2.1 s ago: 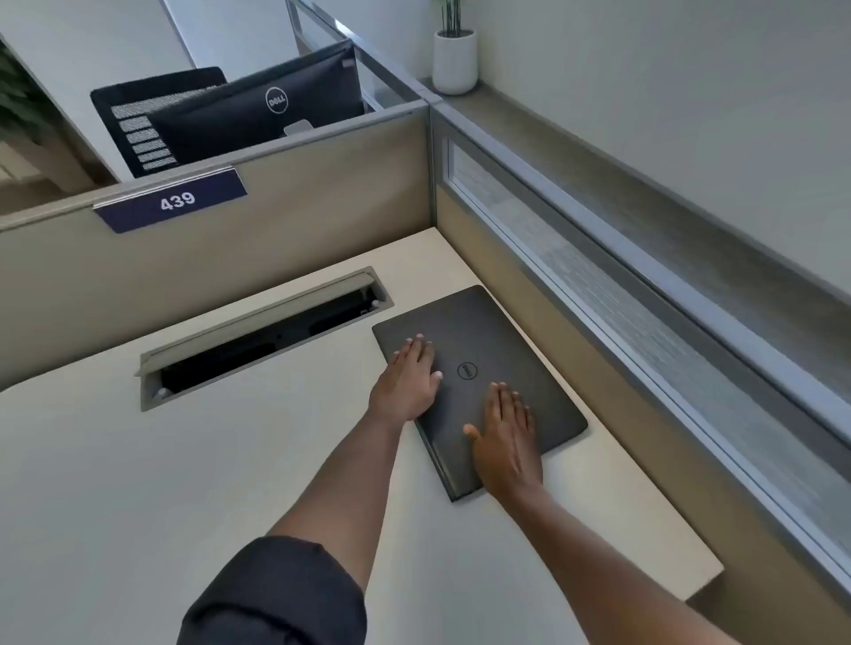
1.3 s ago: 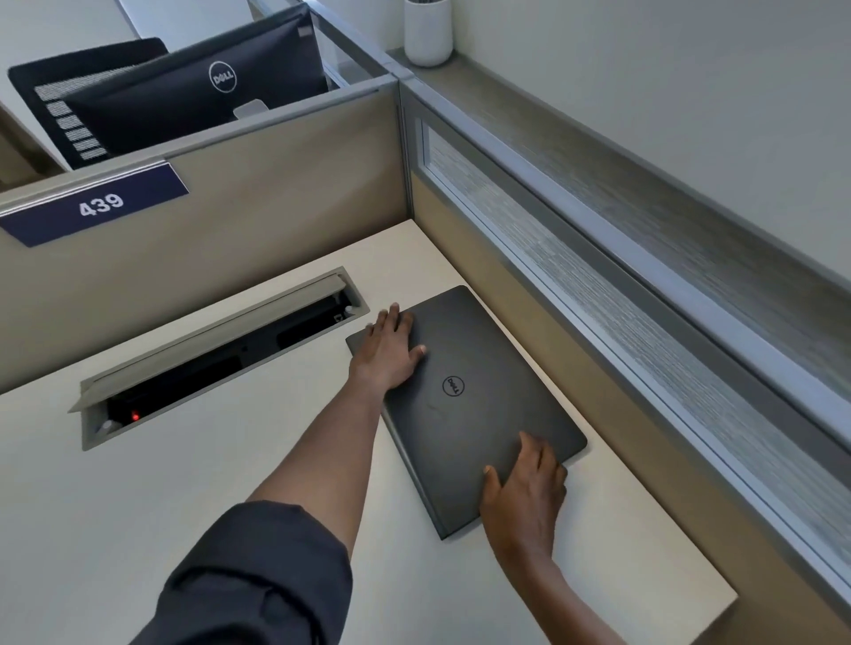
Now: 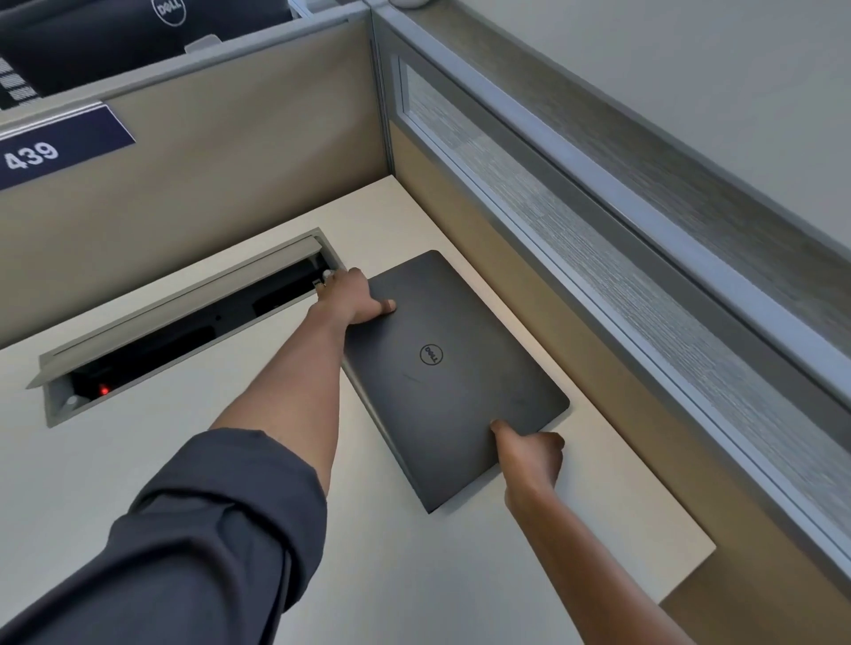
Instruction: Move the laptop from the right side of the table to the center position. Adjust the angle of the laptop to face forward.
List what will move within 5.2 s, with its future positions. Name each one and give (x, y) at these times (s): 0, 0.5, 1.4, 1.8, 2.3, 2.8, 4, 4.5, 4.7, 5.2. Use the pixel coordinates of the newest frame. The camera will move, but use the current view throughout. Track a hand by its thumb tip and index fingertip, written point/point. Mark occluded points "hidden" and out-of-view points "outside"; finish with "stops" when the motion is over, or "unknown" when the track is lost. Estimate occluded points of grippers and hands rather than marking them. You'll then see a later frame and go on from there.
closed dark gray Dell laptop: (435, 360) (379, 394) (234, 482) stops
left hand: (393, 306)/(352, 288) (305, 368)/(264, 375) (116, 569)/(111, 583) (119, 574)/(97, 589) (119, 574)/(94, 588) (120, 577)/(95, 590) (200, 502)/(174, 469) (224, 449)/(197, 407) stops
right hand: (501, 426)/(531, 442) (473, 404)/(482, 405) (323, 411)/(324, 419) (324, 412)/(335, 407) (321, 409)/(340, 395) (319, 411)/(339, 394) (298, 479)/(314, 430) (278, 576)/(265, 607) (275, 582)/(266, 600) (267, 561)/(256, 595)

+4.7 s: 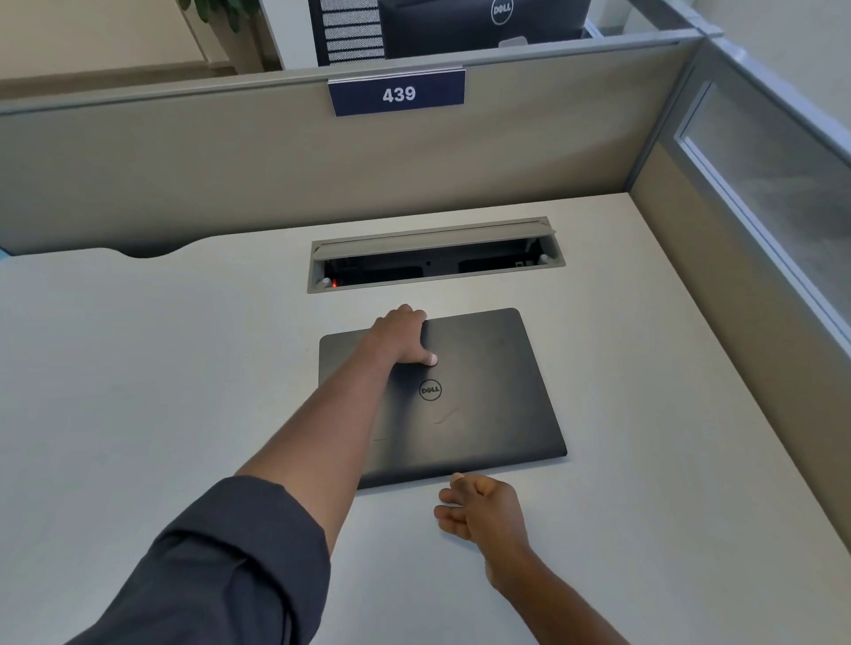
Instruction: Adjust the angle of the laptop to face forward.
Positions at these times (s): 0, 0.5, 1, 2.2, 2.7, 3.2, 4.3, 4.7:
closed dark gray Dell laptop: (432, 392) (432, 393) (432, 394) (424, 371) (420, 377) (426, 378) (419, 393) (419, 393)
left hand: (434, 362)/(419, 325) (436, 362)/(419, 324) (437, 362)/(419, 323) (392, 352)/(337, 346) (372, 411)/(338, 422) (429, 451)/(405, 456) (444, 464)/(438, 481) (439, 462)/(438, 482)
right hand: (458, 480)/(448, 489) (455, 461)/(435, 483) (452, 463)/(436, 472) (504, 377)/(505, 400) (479, 320)/(485, 335) (426, 301)/(428, 306) (405, 326)/(403, 327) (409, 327)/(406, 326)

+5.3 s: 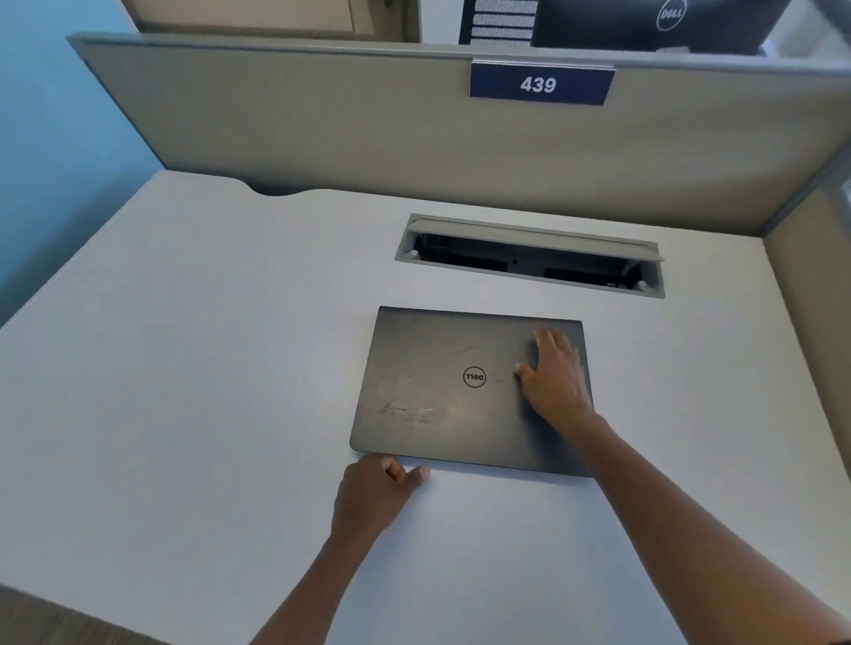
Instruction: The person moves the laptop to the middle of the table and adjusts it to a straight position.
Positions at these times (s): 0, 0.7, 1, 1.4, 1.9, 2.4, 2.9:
left hand: (420, 469)/(387, 494) (369, 460)/(357, 415) (367, 458)/(356, 413) (364, 449)/(354, 402) (363, 445)/(354, 403) (353, 426)/(348, 394) (441, 373)/(435, 340)
right hand: (528, 370)/(541, 343) (564, 485)/(598, 431) (574, 484)/(603, 436) (568, 486)/(599, 442) (568, 488)/(599, 444) (569, 488)/(597, 442) (501, 399)/(527, 364)

